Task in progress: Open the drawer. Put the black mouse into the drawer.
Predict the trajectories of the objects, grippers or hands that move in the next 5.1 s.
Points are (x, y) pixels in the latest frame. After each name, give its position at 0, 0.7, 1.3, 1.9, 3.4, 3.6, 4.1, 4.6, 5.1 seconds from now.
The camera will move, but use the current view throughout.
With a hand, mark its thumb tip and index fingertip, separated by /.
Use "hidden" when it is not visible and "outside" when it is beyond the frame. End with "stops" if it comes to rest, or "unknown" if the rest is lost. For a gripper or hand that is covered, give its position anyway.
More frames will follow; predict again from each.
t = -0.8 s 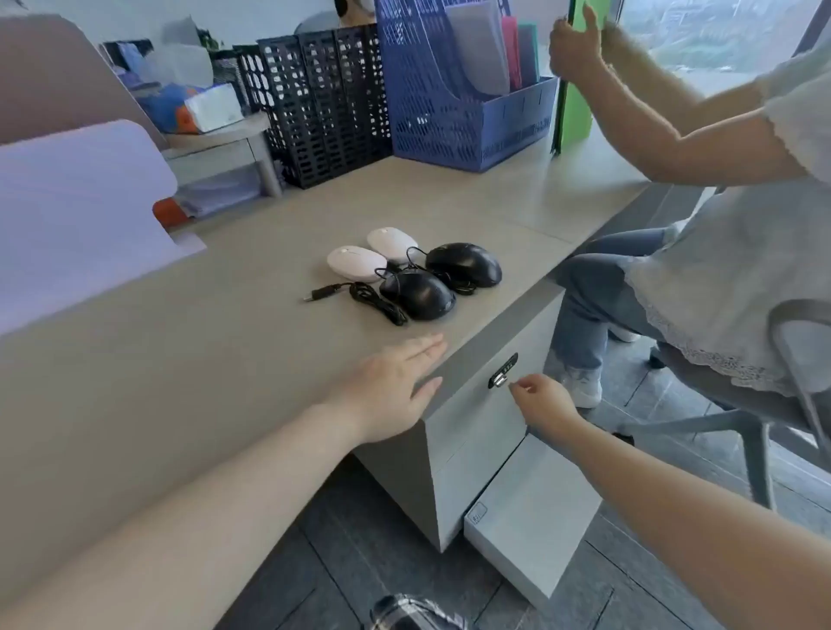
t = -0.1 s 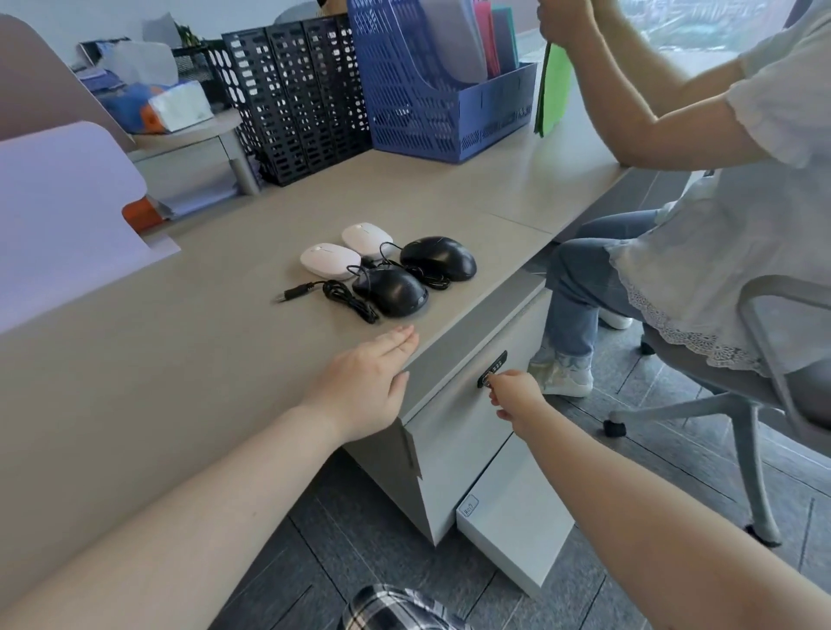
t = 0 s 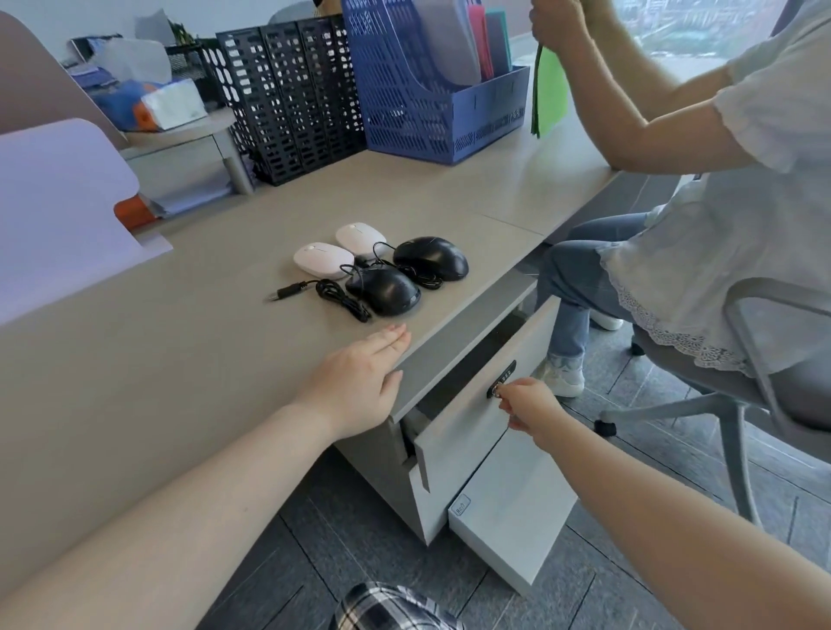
wooden desk drawer: (480, 390) (505, 416) (546, 441) (559, 463) stops
black wired mouse: (384, 290) (384, 290) (384, 290) (384, 290) (520, 359) (512, 389) (495, 411) stops
black wired mouse: (431, 258) (431, 258) (431, 258) (431, 258) (564, 335) (564, 368) (525, 392) (523, 387) (521, 384)
left hand: (396, 371)/(408, 331) (418, 383)/(406, 324) (422, 392)/(406, 336) (417, 349)/(402, 333) (520, 377)/(532, 327) (522, 406)/(525, 364) (496, 430)/(496, 395) (515, 435)/(494, 400) (507, 429)/(497, 392)
right hand: (500, 392)/(499, 394) (534, 410)/(555, 434) (635, 480)/(662, 500) (539, 400)/(548, 408) (569, 363)/(564, 317) (572, 391)/(564, 349) (532, 410)/(524, 372) (529, 413)/(522, 376) (532, 391)/(527, 372)

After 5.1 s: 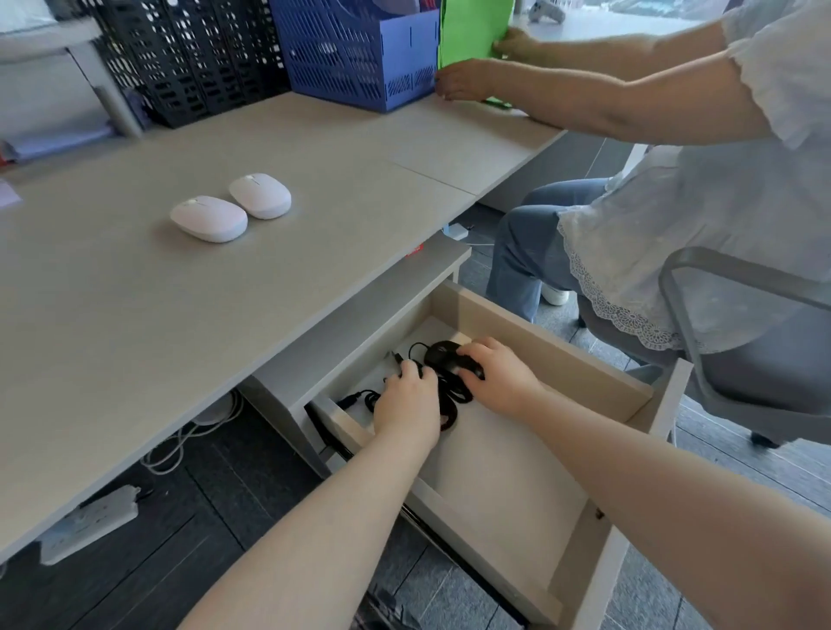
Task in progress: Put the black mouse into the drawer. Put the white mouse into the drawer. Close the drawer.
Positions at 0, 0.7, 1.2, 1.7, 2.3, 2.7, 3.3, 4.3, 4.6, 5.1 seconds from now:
wooden desk drawer: (504, 455) (504, 455) (504, 455) (504, 455) (504, 455) (504, 455) (504, 455) (495, 440) (473, 426) (425, 387)
white wireless mouse: (209, 218) (209, 218) (217, 215) (271, 261) (455, 414) (494, 464) (501, 465) (528, 579) stops
white wireless mouse: (261, 195) (261, 195) (247, 184) (316, 232) (490, 374) (525, 436) (519, 430) (551, 501) stops
left hand: (432, 412)/(423, 371) (258, 230)/(213, 202) (259, 218)/(201, 187) (339, 272)/(245, 223) (491, 412)/(416, 342) (530, 474)/(463, 404) (527, 481)/(462, 414) (467, 367)/(447, 346) (427, 317)/(404, 274) (370, 260)/(351, 241)
right hand: (460, 371)/(458, 349) (303, 216)/(314, 199) (242, 196)/(268, 190) (321, 264)/(357, 245) (477, 379)/(494, 355) (504, 437)/(524, 406) (504, 437)/(518, 402) (617, 400)/(614, 374) (585, 393)/(593, 366) (497, 341)/(497, 346)

